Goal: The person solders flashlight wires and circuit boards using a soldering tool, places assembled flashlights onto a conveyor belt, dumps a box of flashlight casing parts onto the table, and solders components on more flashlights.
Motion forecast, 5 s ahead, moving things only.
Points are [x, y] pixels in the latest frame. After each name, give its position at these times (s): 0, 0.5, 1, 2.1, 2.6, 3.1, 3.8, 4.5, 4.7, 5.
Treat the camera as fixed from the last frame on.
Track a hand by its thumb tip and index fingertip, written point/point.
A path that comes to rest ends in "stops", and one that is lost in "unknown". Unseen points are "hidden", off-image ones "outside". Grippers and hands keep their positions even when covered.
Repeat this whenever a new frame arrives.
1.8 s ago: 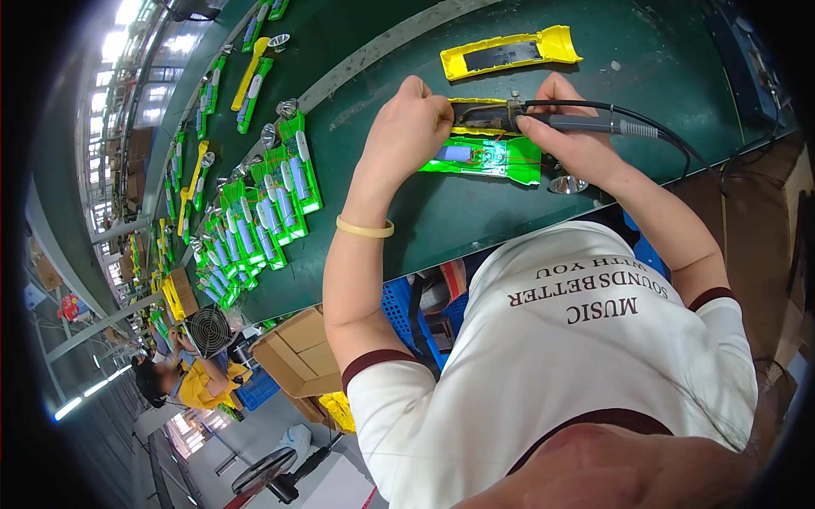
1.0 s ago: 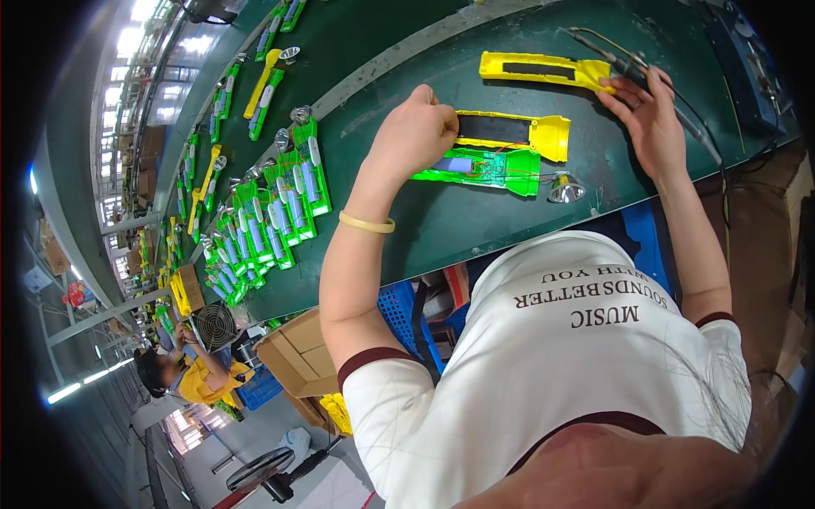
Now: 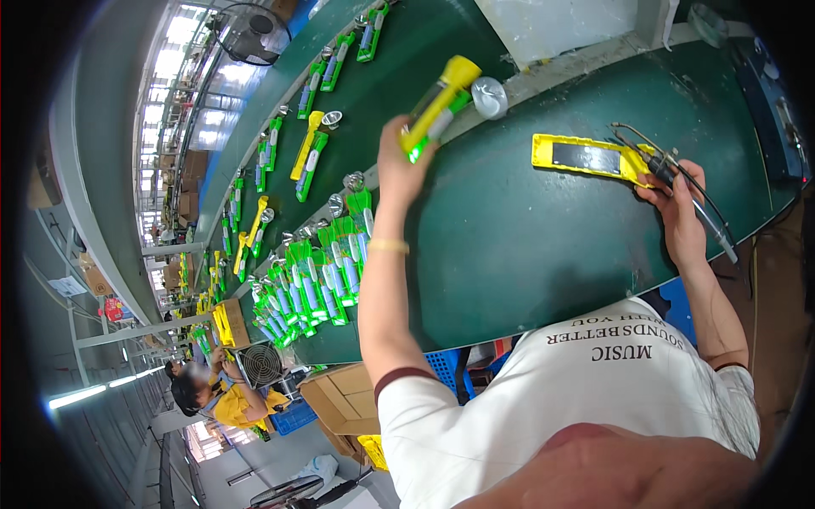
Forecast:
soldering iron: [675, 182] [677, 192] [670, 188] [727, 225] [705, 237] [686, 241] [678, 250] [687, 242] [692, 240] [695, 247]
yellow flashlight casing: [439, 102] [405, 68] stops
green flashlight body: [437, 126] [404, 94] stops
yellow flashlight casing: [592, 158] [594, 170] [596, 169] [555, 179] stops
green flashlight body: [372, 34] [369, 29] [504, 144] [564, 222] stops
left hand: [434, 147]/[409, 122] [373, 50]/[341, 46] [460, 171]/[459, 132] [486, 261]/[480, 246] [543, 247]/[555, 232] [576, 243]/[578, 234] [580, 241]/[582, 233] [586, 247]/[586, 232] [551, 260]/[535, 241] [572, 248]/[584, 238]
right hand: [679, 175]/[669, 164] [674, 189]/[670, 179] [668, 181]/[665, 173] [739, 223]/[728, 207] [710, 238]/[705, 219] [681, 231]/[684, 226] [663, 249]/[675, 239] [681, 235]/[685, 229] [685, 231]/[688, 226] [688, 240]/[692, 234]

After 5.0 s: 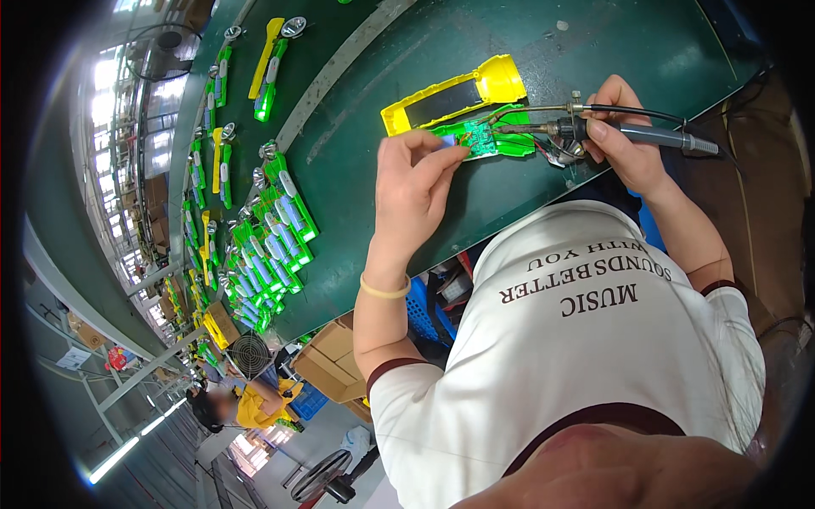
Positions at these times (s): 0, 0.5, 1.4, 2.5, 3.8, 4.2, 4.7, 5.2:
soldering iron: [605, 131] [611, 123] [612, 129] [643, 99] [613, 93] [639, 84] [604, 68] [612, 76]
yellow flashlight casing: [452, 98] [452, 98] [452, 98] [451, 90] [494, 105] [493, 102] [512, 104] [507, 101]
left hand: [452, 162]/[458, 149] [389, 190]/[386, 186] [465, 151]/[481, 140] [526, 117]/[532, 110] [499, 113]/[495, 109] [502, 107]/[496, 104] [516, 116]/[505, 112] [448, 120]/[442, 106]
right hand: [590, 123]/[600, 117] [603, 116]/[608, 110] [597, 125]/[609, 118] [645, 88]/[641, 85] [594, 94]/[610, 87] [637, 72]/[637, 67] [593, 55]/[594, 58] [597, 65]/[603, 64]

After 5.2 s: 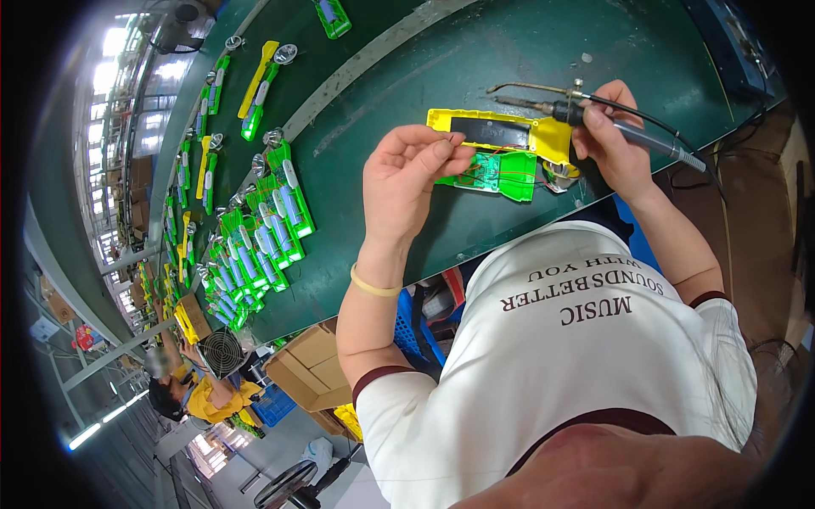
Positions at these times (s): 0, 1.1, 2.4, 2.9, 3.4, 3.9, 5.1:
soldering iron: [599, 121] [554, 142] [617, 113] [617, 117] [646, 142] [649, 127] [600, 70]
yellow flashlight casing: [499, 134] [485, 131] [497, 148] [490, 168] outside [305, 22] [305, 22]
green flashlight body: [481, 172] [481, 172] [477, 179] [471, 196] outside [307, 49] [307, 49]
green flashlight body: [331, 15] [331, 15] [331, 15] [331, 15] [331, 15] [303, 48] [423, 190]
shallow cardboard box: hidden hidden hidden hidden [342, 440] [342, 440] [395, 414]
pile of yellow casings: [353, 422] [353, 422] [353, 422] [353, 422] [353, 422] [353, 422] [390, 411]
left hand: [446, 148]/[442, 134] [443, 139]/[442, 133] [453, 166]/[456, 136] [457, 204]/[447, 165] outside [331, 71]/[304, 62] [409, 436]/[411, 424]
right hand: [586, 110]/[592, 109] [528, 144]/[551, 136] [615, 102]/[613, 102] [616, 103]/[613, 105] [636, 127]/[639, 121] [651, 118]/[645, 110] [611, 76]/[597, 55]

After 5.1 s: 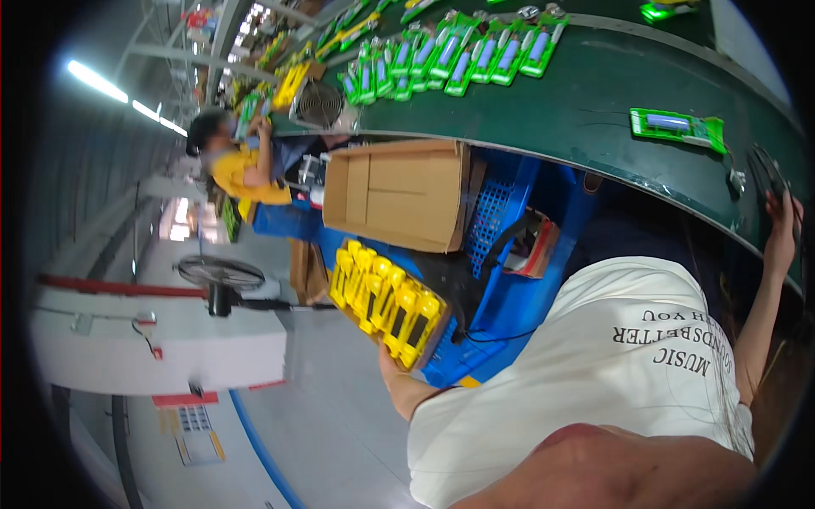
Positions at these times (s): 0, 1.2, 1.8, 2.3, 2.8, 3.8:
shallow cardboard box: [388, 305] [297, 253] hidden hidden hidden hidden
pile of yellow casings: [385, 300] [293, 246] [705, 18] hidden [760, 87] [744, 113]
left hand: [380, 334]/[390, 328] [295, 322]/[292, 297] [641, 22]/outside unknown

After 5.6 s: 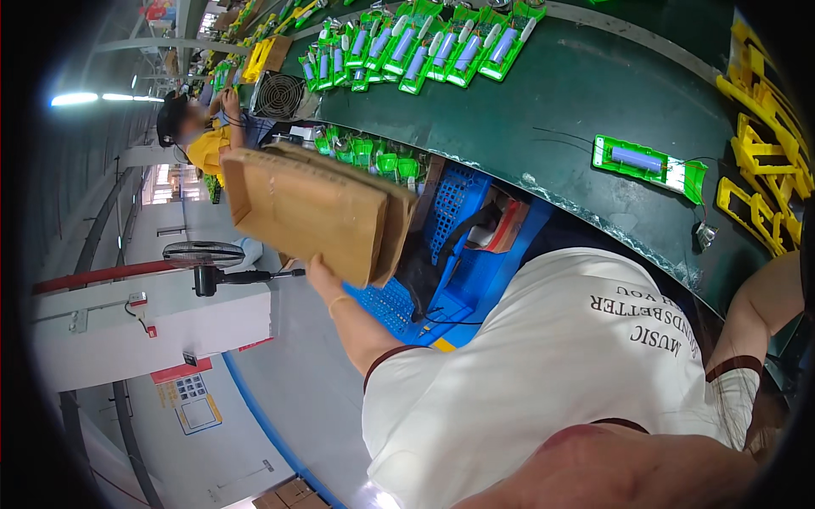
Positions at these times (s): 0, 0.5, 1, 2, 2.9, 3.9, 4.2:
shallow cardboard box: [309, 214] [334, 290] [323, 240] stops
empty cardboard box: [382, 204] [381, 294] [353, 221] stops
left hand: [318, 254]/[315, 246] [335, 303]/[341, 307] [548, 324]/[635, 273] [665, 351]/[671, 382] [666, 393]/[687, 398] unknown

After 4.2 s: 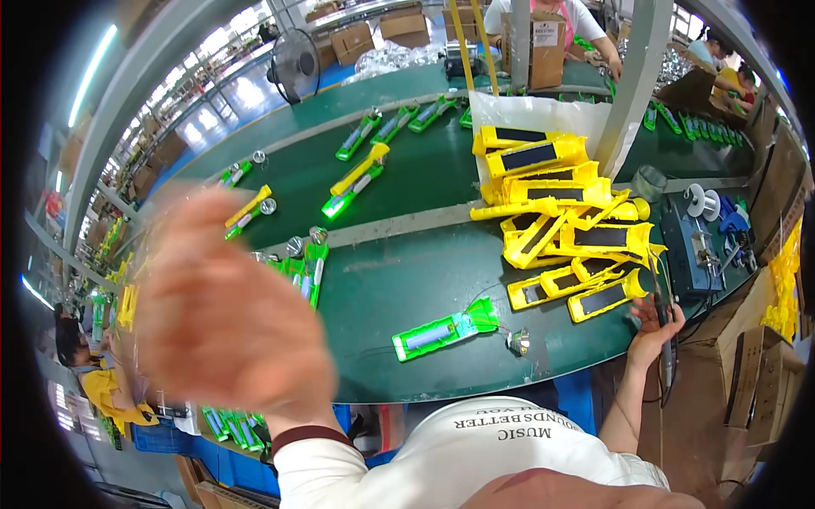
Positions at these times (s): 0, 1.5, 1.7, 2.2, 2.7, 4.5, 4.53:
soldering iron: [663, 316] [657, 347] [615, 346] [630, 286] [567, 305] [535, 363] [535, 363]
green flashlight body: [446, 331] [446, 331] [446, 331] [453, 342] [435, 345] [450, 348] [450, 348]
yellow flashlight casing: [606, 296] [573, 332] [529, 331] [523, 256] [435, 311] stops
left hand: [319, 466]/[242, 316] [542, 355]/[553, 345] [490, 352]/[503, 342] [428, 369]/[432, 332] [416, 369]/[404, 334] [437, 355]/[440, 349] [437, 355]/[440, 349]
right hand: [676, 327]/[670, 303] [675, 370]/[667, 329] [648, 364]/[627, 322] [663, 322]/[633, 268] [595, 314]/[576, 287] [521, 362]/[534, 354] [524, 361]/[536, 353]

